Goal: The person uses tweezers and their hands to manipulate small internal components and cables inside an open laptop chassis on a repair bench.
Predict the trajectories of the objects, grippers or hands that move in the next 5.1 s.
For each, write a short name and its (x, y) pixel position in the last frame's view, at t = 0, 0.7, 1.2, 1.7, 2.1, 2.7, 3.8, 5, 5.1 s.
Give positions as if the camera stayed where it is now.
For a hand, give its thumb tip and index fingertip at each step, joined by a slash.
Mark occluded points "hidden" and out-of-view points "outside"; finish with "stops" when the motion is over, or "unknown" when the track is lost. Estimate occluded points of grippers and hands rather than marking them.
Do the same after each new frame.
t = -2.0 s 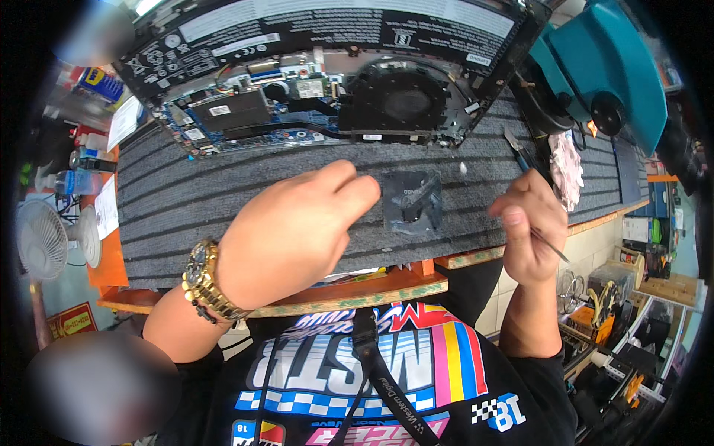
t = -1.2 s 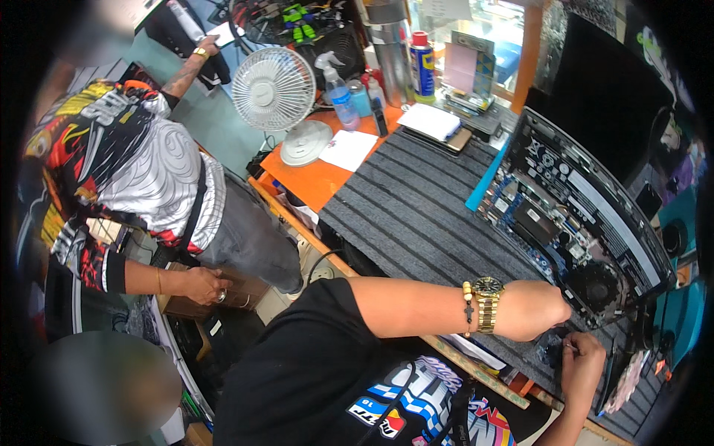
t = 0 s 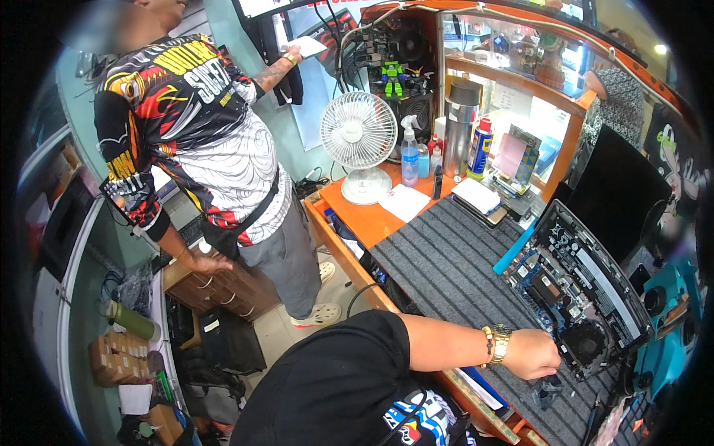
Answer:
metal tweezers: hidden hidden hidden (615, 411) (612, 389) (604, 386) (602, 386) stops
tiny white cotton tuft: (573, 394) (573, 394) (573, 394) (573, 394) (573, 394) (573, 394) (575, 384) (580, 373) (579, 373)
left hand: (550, 375)/(541, 368) (535, 373)/(531, 368) (544, 367)/(541, 362) (575, 348)/(575, 346) (598, 356)/(600, 353) (594, 355)/(594, 353) stops

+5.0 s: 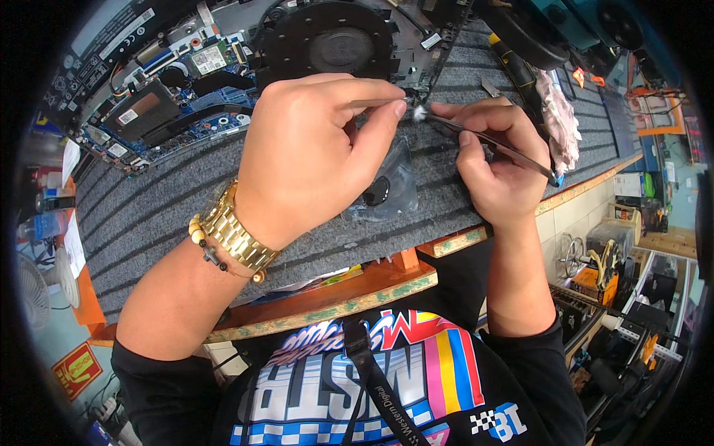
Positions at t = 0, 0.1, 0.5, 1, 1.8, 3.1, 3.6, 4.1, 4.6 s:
metal tweezers: (491, 144) (489, 147) (483, 147) (475, 142) (475, 140) (469, 144) (471, 141) stops
flat metal pry tool: (365, 104) (366, 108) (372, 122) (370, 120) (379, 120) (382, 121) stops
left hand: (387, 112)/(390, 97) (390, 112)/(393, 98) (394, 120)/(398, 104) (390, 116)/(394, 99) (394, 115)/(403, 97) (394, 116)/(405, 98) stops
right hand: (460, 133)/(467, 126) (457, 136)/(464, 129) (451, 137)/(459, 127) (445, 133)/(453, 122) stops

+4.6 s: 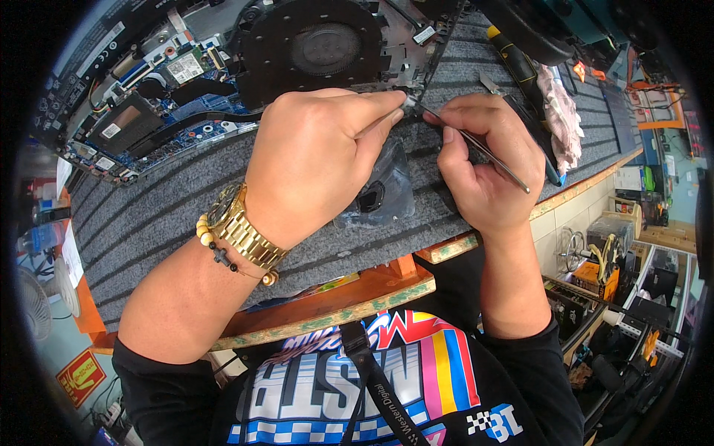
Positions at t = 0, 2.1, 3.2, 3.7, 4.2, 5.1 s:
right hand: (445, 132)/(451, 120) (452, 128)/(458, 115) (451, 129)/(454, 116) (453, 130)/(457, 117) (460, 124)/(455, 117) (459, 125)/(455, 117)

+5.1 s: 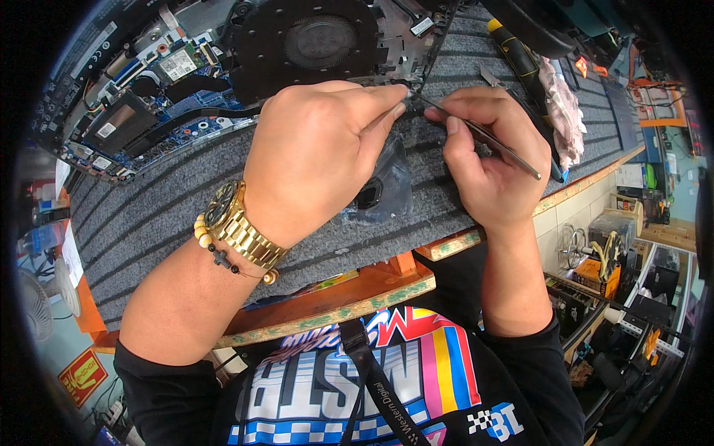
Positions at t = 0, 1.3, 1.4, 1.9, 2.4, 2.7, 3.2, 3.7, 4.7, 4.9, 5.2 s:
metal tweezers: (479, 132) (479, 131) (479, 132) (482, 129) (483, 132) (486, 130) (482, 131) (487, 127) (494, 128) stops
right hand: (458, 118)/(453, 109) (452, 121)/(451, 107) (452, 120)/(450, 107) (454, 119)/(453, 106) (454, 123)/(454, 108) (463, 121)/(457, 108) (453, 122)/(453, 108) (458, 118)/(456, 105) (464, 118)/(464, 105) stops

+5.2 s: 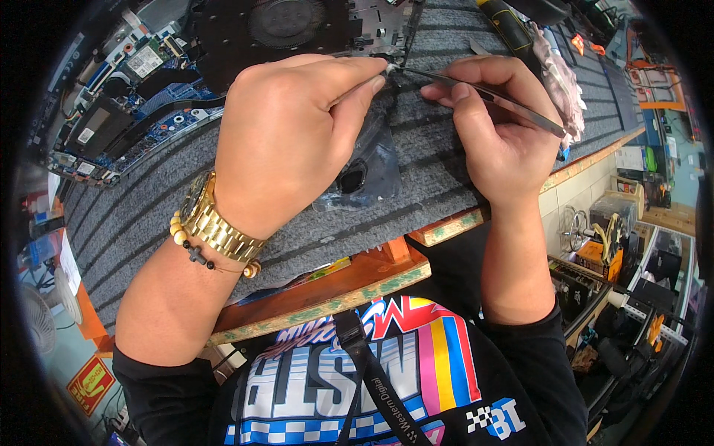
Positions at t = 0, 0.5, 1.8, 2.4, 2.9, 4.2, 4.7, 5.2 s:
open laptop with exposed internals: (175, 30) (175, 30) (175, 30) (175, 30) (175, 30) (175, 30) (175, 30) (158, 57)
metal tweezers: (485, 95) (483, 96) (476, 100) (478, 101) (480, 98) (532, 111) (553, 48) (401, 2)
flat metal pry tool: (354, 93) (358, 92) (354, 94) (357, 94) (355, 94) (249, 102) hidden hidden
left hand: (368, 82)/(382, 62) (371, 84)/(385, 62) (367, 87)/(380, 64) (367, 88)/(384, 64) (364, 87)/(381, 63) (300, 88)/(314, 72) unknown
right hand: (453, 85)/(451, 73) (448, 87)/(446, 75) (439, 92)/(438, 76) (444, 90)/(442, 76) (447, 89)/(445, 77) (572, 94)/(525, 93) (495, 36)/(446, 34) (259, 74)/(296, 97)

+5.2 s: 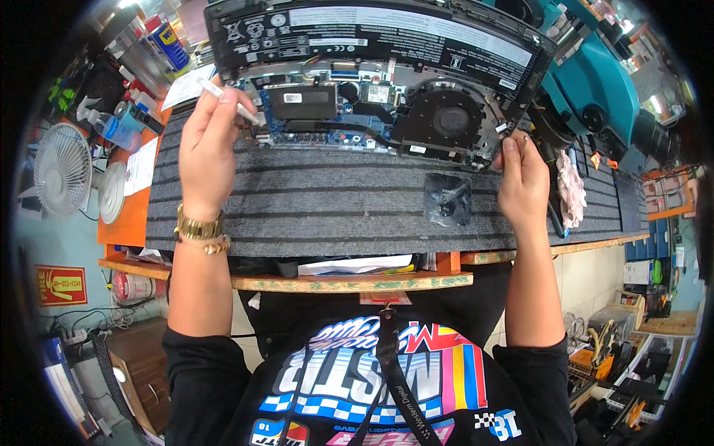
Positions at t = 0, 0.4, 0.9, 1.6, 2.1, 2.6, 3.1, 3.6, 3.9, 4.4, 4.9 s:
open laptop with exposed internals: (374, 80) (307, 109) (309, 137) (308, 146) stops
metal tweezers: (521, 138) (472, 136) (423, 144) (402, 137) (447, 103) (529, 171) (477, 169) (462, 180) (470, 192) (457, 192) (469, 198)
flat metal pry tool: (231, 101) (157, 136) (201, 139) (191, 138) (204, 122) (392, 108) (405, 128) (420, 149) (427, 181) (401, 151) (410, 172)
left hand: (222, 93)/(244, 93) (153, 130)/(170, 134) (200, 132)/(207, 150) (190, 133)/(198, 152) (207, 116)/(209, 140) (394, 133)/(383, 143) (399, 141)/(400, 147) (403, 174)/(396, 158) (413, 194)/(417, 183) (411, 188)/(407, 186) (396, 182)/(390, 181)
right hand: (507, 139)/(500, 144) (457, 145)/(461, 164) (418, 155)/(429, 175) (404, 150)/(418, 165) (436, 119)/(434, 140) (525, 157)/(509, 162) (467, 171)/(462, 161) (449, 186)/(446, 178) (459, 197)/(458, 187) (452, 197)/(454, 185) (471, 198)/(468, 189)

